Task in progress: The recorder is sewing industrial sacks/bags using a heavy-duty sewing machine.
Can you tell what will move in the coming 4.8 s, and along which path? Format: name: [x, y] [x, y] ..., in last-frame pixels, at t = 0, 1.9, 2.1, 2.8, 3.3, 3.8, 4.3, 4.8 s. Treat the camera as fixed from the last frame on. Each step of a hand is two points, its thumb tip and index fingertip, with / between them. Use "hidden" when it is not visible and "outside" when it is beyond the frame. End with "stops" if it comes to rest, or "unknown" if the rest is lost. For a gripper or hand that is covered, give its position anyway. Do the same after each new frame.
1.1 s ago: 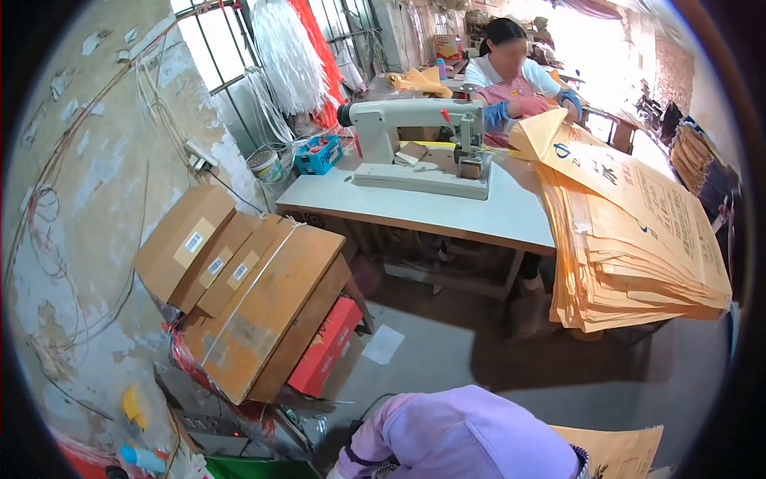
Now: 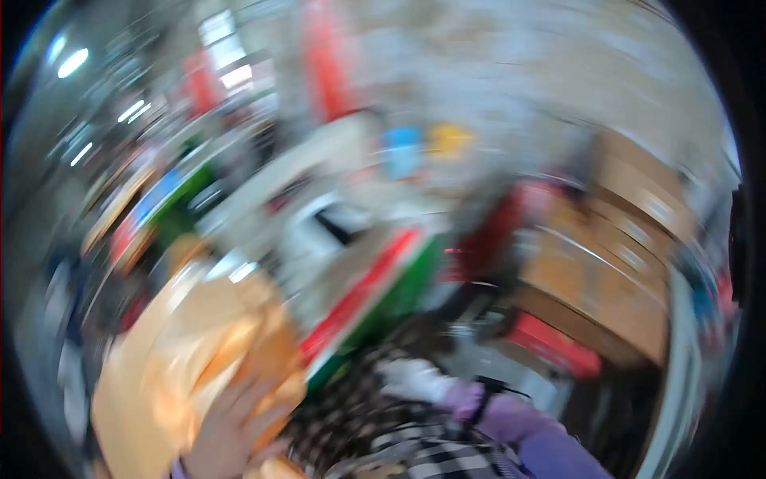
tan printed woven sack: [209, 359] [147, 440] [125, 407] [197, 466] outside outside outside outside
right hand: [383, 395]/[383, 379] [219, 349]/[210, 340] [225, 285]/[223, 272] [243, 367]/[215, 355] outside [190, 474]/[171, 470] outside [306, 424]/[293, 423]

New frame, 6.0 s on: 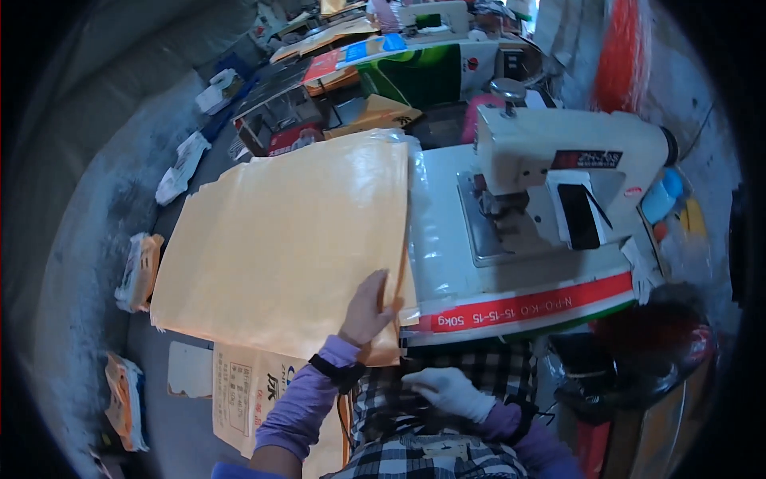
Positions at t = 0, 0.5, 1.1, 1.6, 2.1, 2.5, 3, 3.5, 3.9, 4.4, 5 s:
tan printed woven sack: [299, 245] [298, 249] [289, 267] [302, 318] [387, 283] [401, 301] [380, 219] [382, 263] [413, 229] [397, 223] [398, 220]
left hand: [393, 308]/[386, 270] [368, 313]/[364, 307] [332, 354]/[335, 364] [202, 369]/[205, 354] [452, 191]/[457, 187] [451, 219]/[461, 218] [394, 315]/[409, 292] [420, 411]/[430, 400] [463, 307]/[470, 296] [496, 335]/[489, 333] [392, 323]/[394, 326]
right hand: [415, 389]/[407, 379] [411, 351]/[409, 332] [362, 402]/[346, 381] [406, 335]/[389, 331] [512, 398]/[509, 382] [512, 413]/[508, 398] [484, 296]/[485, 273] [437, 351]/[436, 331] [470, 386]/[482, 378] [474, 352]/[485, 345] [480, 318]/[494, 316]

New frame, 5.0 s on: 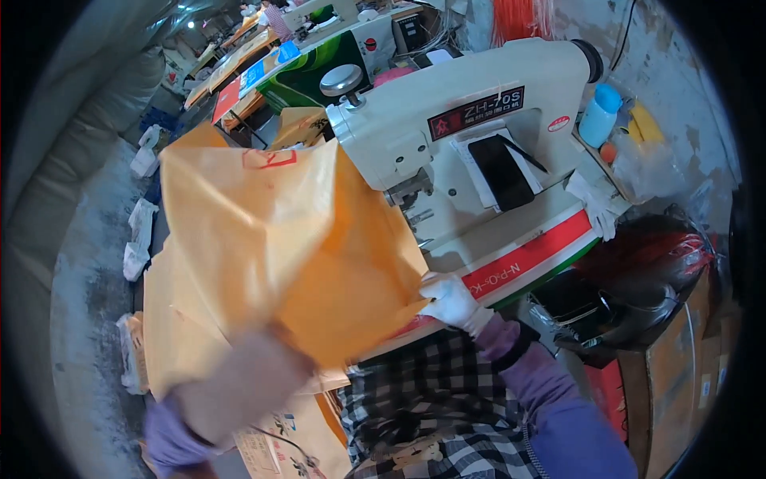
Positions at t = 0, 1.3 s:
tan printed woven sack: [293, 245] [257, 348]
left hand: [292, 367]/[297, 367] [152, 261]/[151, 259]
right hand: [411, 312]/[427, 304] [382, 415]/[392, 405]

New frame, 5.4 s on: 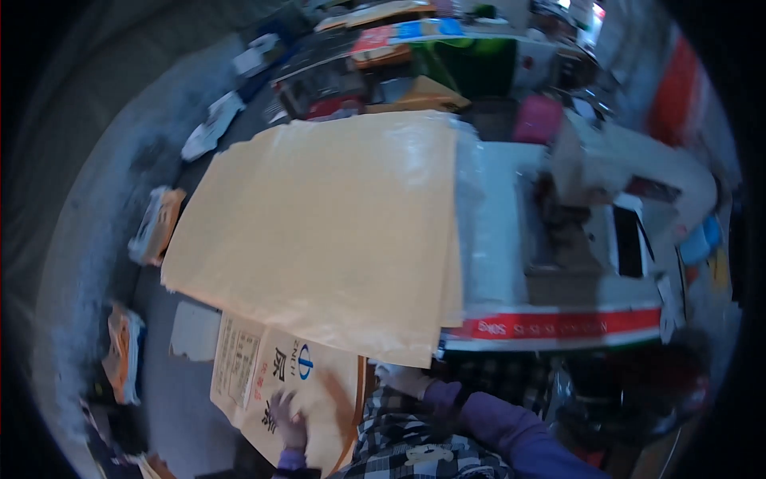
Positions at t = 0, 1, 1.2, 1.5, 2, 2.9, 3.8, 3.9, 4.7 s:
tan printed woven sack: [287, 389] [268, 433] stops
tan printed woven sack: [329, 228] [304, 218] [295, 235] [305, 270] [338, 272] [402, 282] [377, 242] [379, 241] [420, 243]
left hand: [303, 421]/[291, 405] [361, 300]/[360, 310] [306, 340]/[310, 351] [304, 443]/[294, 443] [306, 132]/[309, 124] [507, 213]/[515, 212] [416, 441]/[427, 429] [416, 444]/[431, 430] [541, 218]/[537, 217]
right hand: [373, 373]/[371, 367] [388, 367]/[386, 328] [349, 412]/[333, 384] [454, 217]/[457, 175] [464, 379]/[461, 359] [517, 411]/[517, 395] [480, 368]/[494, 343] [475, 378]/[483, 354] [520, 344]/[526, 326]

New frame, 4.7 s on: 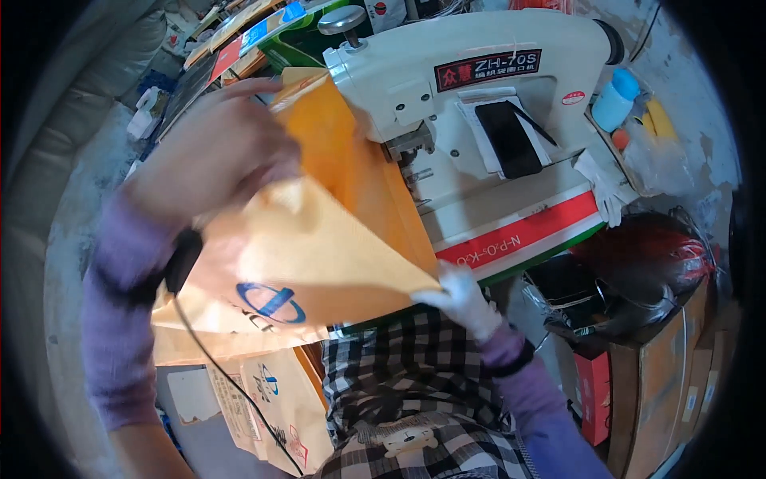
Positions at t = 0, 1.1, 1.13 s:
tan printed woven sack: [305, 234] [270, 253] [269, 256]
left hand: [296, 191]/[298, 190] [358, 419]/[356, 406] [380, 417]/[375, 401]
right hand: [413, 296]/[417, 273] [417, 322]/[420, 314] [420, 336]/[422, 328]

